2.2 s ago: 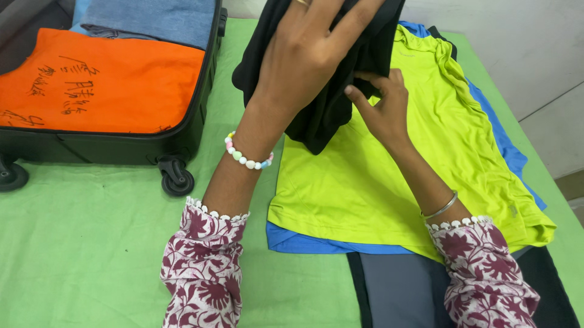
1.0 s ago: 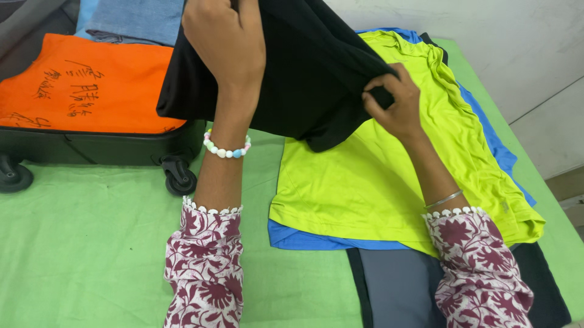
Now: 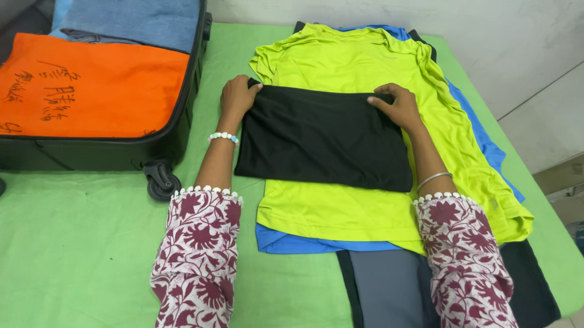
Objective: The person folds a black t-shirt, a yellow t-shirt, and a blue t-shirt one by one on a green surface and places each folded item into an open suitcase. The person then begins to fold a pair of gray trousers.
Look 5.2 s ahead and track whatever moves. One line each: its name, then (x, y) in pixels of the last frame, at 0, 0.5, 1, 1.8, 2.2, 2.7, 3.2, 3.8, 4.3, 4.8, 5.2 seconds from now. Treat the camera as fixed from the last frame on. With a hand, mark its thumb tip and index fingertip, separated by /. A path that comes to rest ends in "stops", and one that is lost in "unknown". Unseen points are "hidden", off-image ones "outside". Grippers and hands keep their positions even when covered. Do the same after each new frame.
black t-shirt: (324, 137) (322, 136) (322, 134) (311, 83) (321, 79) (259, 84) (61, 18) (65, 89) (58, 93) (95, 88) (84, 89)
left hand: (260, 86)/(246, 87) (261, 85)/(259, 77) (258, 77)/(256, 73) (200, 13)/(182, 8) (223, 26)/(210, 6) outside outside outside outside (75, 124)/(22, 59) (73, 120)/(9, 74)
right hand: (375, 100)/(381, 93) (369, 102)/(374, 94) (376, 107)/(383, 100) (441, 55)/(450, 43) (439, 54)/(440, 39) (391, 26)/(392, 21) (187, 52)/(183, 41) (170, 134)/(162, 127) (139, 83)/(146, 85) (174, 141)/(137, 82) (168, 116)/(162, 114)

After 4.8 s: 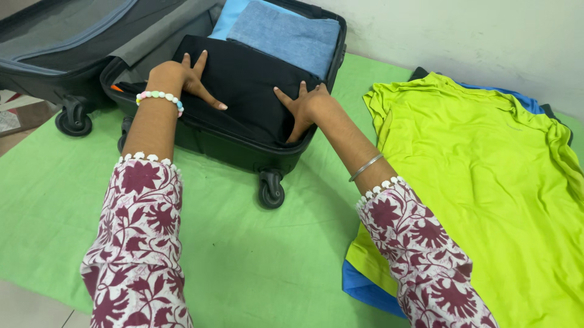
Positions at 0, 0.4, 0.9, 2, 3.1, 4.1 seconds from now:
black t-shirt: (246, 87) (243, 91) (404, 107) stops
neon yellow t-shirt: (479, 187) (479, 187) (479, 187) (481, 196) (497, 130) (510, 118)
left hand: (220, 111)/(202, 52) (219, 107)/(188, 61) (284, 94)/(246, 42) (403, 123)/(383, 123) outside (350, 41)/(351, 28)
right hand: (290, 147)/(277, 88) (295, 124)/(289, 120) (417, 186)/(406, 147) outside outside outside

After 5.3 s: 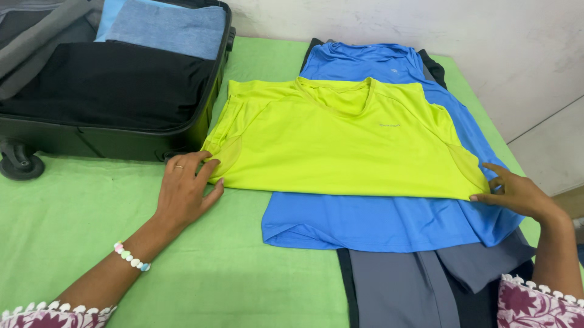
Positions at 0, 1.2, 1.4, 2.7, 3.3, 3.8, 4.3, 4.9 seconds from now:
neon yellow t-shirt: (342, 141) (331, 142) (330, 142) (346, 145) (333, 143) (341, 144) (340, 141) (327, 107)
left hand: (219, 182)/(215, 162) (291, 165)/(290, 140) (290, 165)/(290, 139) (296, 166)/(294, 143) (290, 163)/(297, 149) (245, 179)/(244, 159) (233, 181)/(230, 165) (327, 50)/(332, 40)
right hand: (473, 198)/(486, 165) (449, 125)/(447, 118) (429, 135)/(426, 117) (267, 82)/(262, 79) (360, 153)/(356, 138) (447, 190)/(458, 184) (453, 184)/(464, 187) (341, 52)/(339, 49)

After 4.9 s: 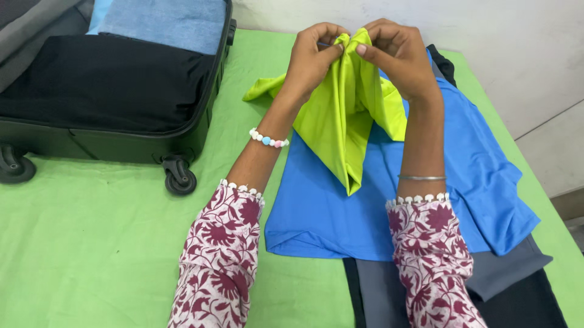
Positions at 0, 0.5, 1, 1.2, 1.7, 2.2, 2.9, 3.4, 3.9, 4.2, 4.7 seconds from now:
neon yellow t-shirt: (342, 109) (344, 118) (356, 116) (370, 77) (415, 60) (351, 102) (323, 70) (316, 111) (316, 98) (308, 103) (308, 101)
left hand: (344, 48)/(349, 37) (343, 59)/(351, 44) (372, 99)/(365, 87) (366, 155)/(344, 143) (313, 38)/(297, 30) outside (242, 37)/(238, 28) (244, 145)/(243, 136) (253, 62)/(250, 67) (250, 77)/(247, 81) (249, 71)/(245, 73)
right hand: (359, 51)/(358, 48) (354, 64)/(360, 57) (383, 30)/(389, 17) (431, 11)/(441, 3) outside (536, 11)/(544, 6) (417, 51)/(424, 37) (424, 118)/(409, 96) (399, 72)/(398, 68) (352, 93)/(351, 86) (357, 86)/(357, 73)

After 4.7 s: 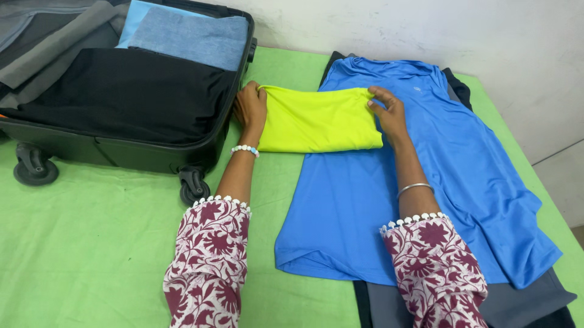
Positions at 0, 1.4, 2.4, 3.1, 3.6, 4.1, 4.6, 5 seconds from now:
neon yellow t-shirt: (319, 119) (312, 126) (314, 126) (309, 124) (316, 109) (90, 93) (103, 116) (75, 109)
left hand: (262, 89)/(258, 91) (287, 113)/(270, 95) (277, 121)/(261, 98) (280, 123)/(267, 100) (281, 83)/(276, 68) unknown
right hand: (369, 106)/(370, 93) (342, 114)/(350, 99) (350, 123)/(367, 103) (355, 122)/(355, 101) (367, 96)/(358, 82) (235, 78)/(225, 49) (186, 120)/(190, 105) (165, 133)/(153, 85)

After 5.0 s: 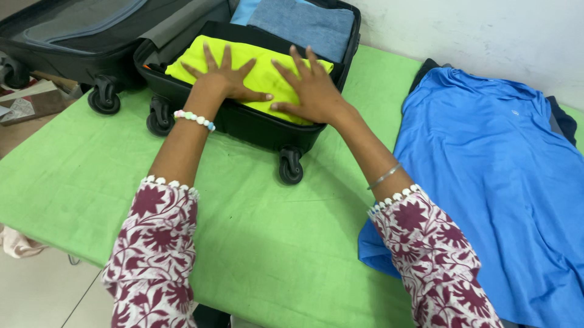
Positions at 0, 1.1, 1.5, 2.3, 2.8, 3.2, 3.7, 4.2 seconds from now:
neon yellow t-shirt: (251, 75) (302, 82) stops
blue t-shirt: (488, 191) (488, 191) (488, 191) (516, 190) (515, 135) (544, 125) (555, 107) (544, 140)
left hand: (268, 101)/(252, 59) (406, 96)/(403, 52) (424, 130)/(409, 117) (441, 90)/(437, 75) unknown
right hand: (273, 107)/(274, 60) (511, 148)/(529, 137) outside outside outside unknown

